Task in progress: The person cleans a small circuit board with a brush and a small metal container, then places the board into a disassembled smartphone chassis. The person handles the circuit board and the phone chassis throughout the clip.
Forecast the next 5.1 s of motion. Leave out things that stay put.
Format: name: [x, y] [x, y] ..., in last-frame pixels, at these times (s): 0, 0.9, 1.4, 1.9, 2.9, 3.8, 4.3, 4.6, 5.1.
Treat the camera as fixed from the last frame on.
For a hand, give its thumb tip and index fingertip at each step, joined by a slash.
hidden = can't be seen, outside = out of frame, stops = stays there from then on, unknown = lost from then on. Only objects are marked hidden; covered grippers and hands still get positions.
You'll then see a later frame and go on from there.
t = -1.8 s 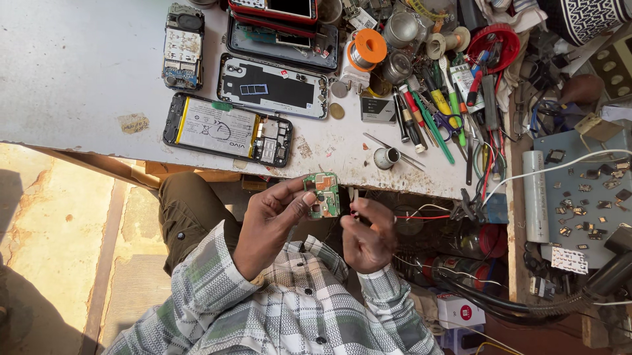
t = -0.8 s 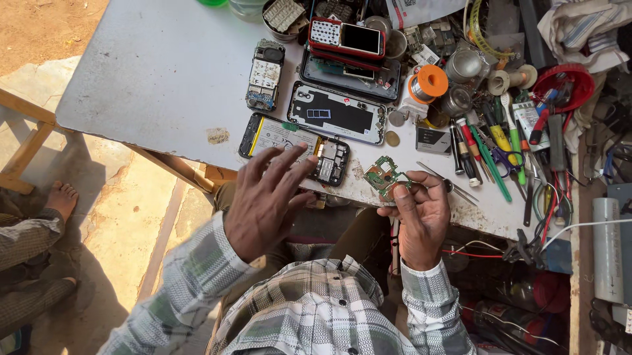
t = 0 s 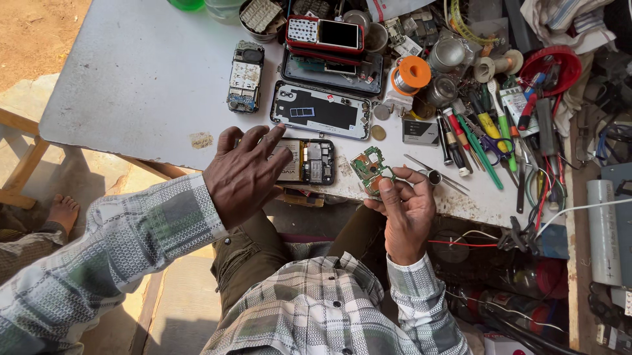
small green circuit board: [372, 170] [387, 172] [369, 208] [353, 214] [351, 228] stops
open smartphone chassis with battery: [286, 161] [302, 187] [339, 235] [338, 240] [340, 254] stops
left hand: [272, 194]/[282, 155] [308, 230]/[291, 152] [337, 240]/[337, 215] [340, 245]/[337, 222] [344, 262]/[341, 232] [332, 233]/[338, 226] [332, 233]/[338, 227] [332, 232]/[338, 227] [332, 232]/[333, 235]
right hand: [387, 182]/[395, 171] [402, 187]/[411, 175] [399, 213]/[401, 202] [379, 215]/[378, 204] [372, 228]/[373, 215] [367, 234]/[377, 221] stops

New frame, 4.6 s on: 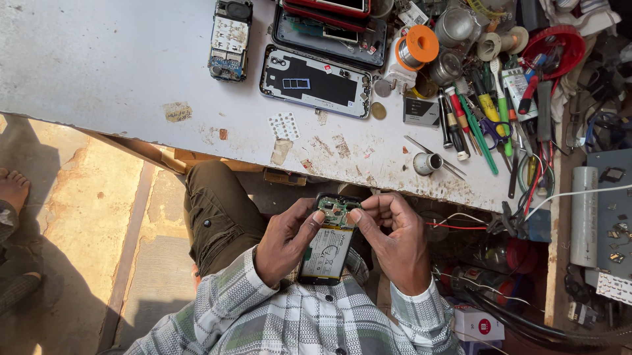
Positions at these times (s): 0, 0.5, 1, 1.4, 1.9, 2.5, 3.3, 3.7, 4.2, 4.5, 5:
small green circuit board: [338, 212] [336, 211] [335, 212] [334, 212] [337, 215] [368, 160] [348, 165] [348, 165] [348, 165] [348, 165] [341, 165]
open smartphone chassis with battery: [328, 240] [328, 240] [328, 239] [327, 241] [327, 243] [200, 160] [142, 76] stops
left hand: [319, 214]/[324, 209] [319, 215]/[319, 217] [316, 214]/[322, 210] [314, 214]/[323, 212] [322, 225]/[321, 217] [198, 165]/[166, 112] [135, 74]/[68, 12] [142, 78]/outside [134, 78]/outside [311, 170]/[300, 125] [325, 187]/[329, 148]
right hand: [355, 214]/[362, 207] [354, 212]/[363, 203] [360, 212]/[360, 202] [359, 218]/[358, 202] [355, 217]/[360, 208] [387, 153]/[394, 143] [349, 90]/[350, 78] [346, 92]/[350, 86] [343, 92]/[350, 90] [342, 93]/[348, 90] [345, 82]/[349, 78]

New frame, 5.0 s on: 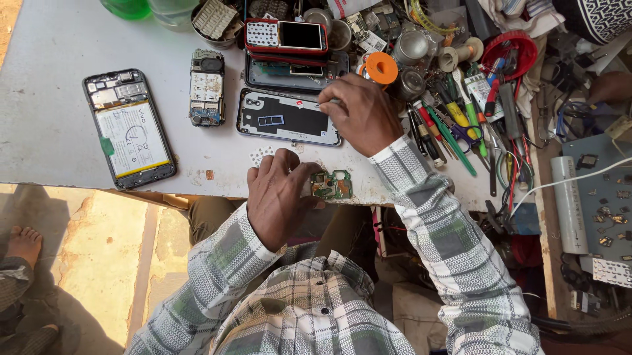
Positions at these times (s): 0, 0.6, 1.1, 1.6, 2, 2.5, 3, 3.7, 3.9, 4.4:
small green circuit board: [331, 184] [338, 165] [335, 165] [334, 166] [333, 166] [335, 167] [335, 167] [340, 167] [342, 166] [345, 166]
left hand: [319, 207]/[317, 169] [325, 172]/[333, 151] [324, 165]/[328, 160] stops
right hand: [325, 107]/[327, 103] [355, 177]/[356, 165] [346, 172]/[350, 161] [343, 169]/[346, 157] [342, 170]/[346, 158] [342, 170]/[345, 159] [341, 170]/[342, 159] [341, 171]/[348, 154] [342, 168]/[350, 151] [346, 167]/[353, 144]

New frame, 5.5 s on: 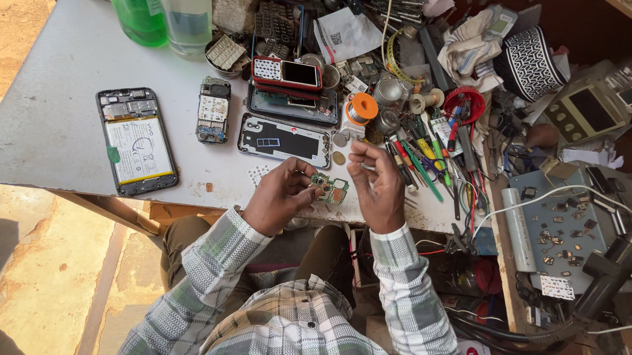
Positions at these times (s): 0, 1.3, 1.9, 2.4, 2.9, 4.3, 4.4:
small green circuit board: [329, 188] [320, 178] [321, 177] [319, 178] [320, 179] stops
left hand: [320, 191]/[312, 177] [312, 178]/[308, 159] [318, 183]/[315, 156] [319, 186]/[315, 155] [320, 187]/[314, 150] [320, 189]/[313, 171] [319, 190]/[313, 170]
right hand: [350, 164]/[357, 145] [344, 149]/[341, 144] [333, 175]/[335, 158] [328, 184]/[333, 159] [331, 183]/[341, 150] stops

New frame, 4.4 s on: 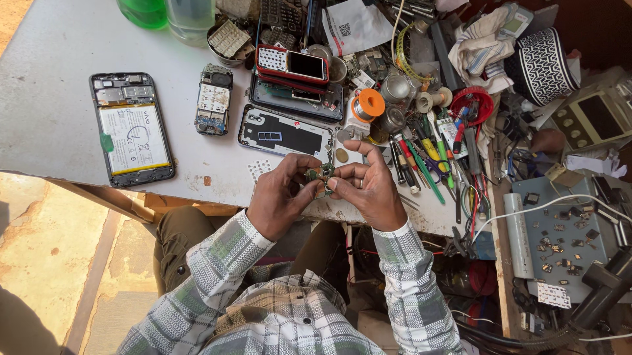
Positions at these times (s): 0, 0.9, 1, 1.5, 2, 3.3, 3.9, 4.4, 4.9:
small green circuit board: [320, 178] [320, 177] [320, 177] [322, 177] [321, 176] [316, 168] [307, 176] [316, 173] [324, 167]
left hand: [319, 185]/[314, 164] [319, 183]/[317, 156] [319, 184]/[318, 157] [320, 186]/[320, 158] [320, 185]/[319, 158] [314, 177]/[306, 155] [313, 179]/[299, 143] [303, 192]/[278, 137] [129, 150]/[14, 173]
right hand: [334, 182]/[347, 144] [336, 183]/[345, 149] [335, 185]/[345, 149] [335, 184]/[346, 147] [333, 183]/[347, 149] [330, 189]/[352, 146] [327, 187]/[330, 175] [333, 184]/[336, 173] [341, 176]/[345, 166]

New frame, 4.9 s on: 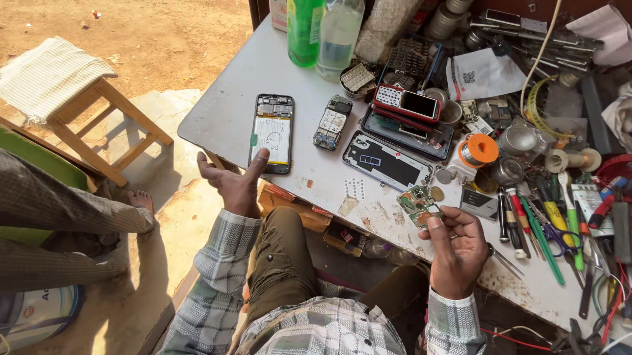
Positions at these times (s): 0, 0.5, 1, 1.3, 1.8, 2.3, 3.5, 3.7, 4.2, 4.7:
small green circuit board: [420, 205] [423, 204] [438, 204] [455, 215] [427, 203] [424, 203] [425, 205] [425, 205] [424, 205] [418, 204]
open smartphone chassis with battery: [272, 134] [273, 170] [351, 223] [395, 227] [405, 228] [405, 226] [406, 227] [407, 227] [406, 227] [402, 229]
left hand: [265, 153]/[199, 153] [267, 195]/[231, 177] [337, 255]/[339, 214] [386, 235]/[391, 210] [395, 237]/[403, 207] [395, 236]/[403, 204] [398, 236]/[405, 206] [399, 235]/[406, 206] [400, 235]/[406, 204] [391, 207]/[405, 204]
right hand: [435, 219]/[443, 209] [439, 218]/[445, 206] [460, 218]/[465, 204] [482, 230]/[486, 219] [457, 216]/[462, 206] [455, 214]/[458, 205] [455, 214]/[458, 207] [453, 215]/[456, 208] [451, 213]/[450, 203] [444, 209]/[442, 199]

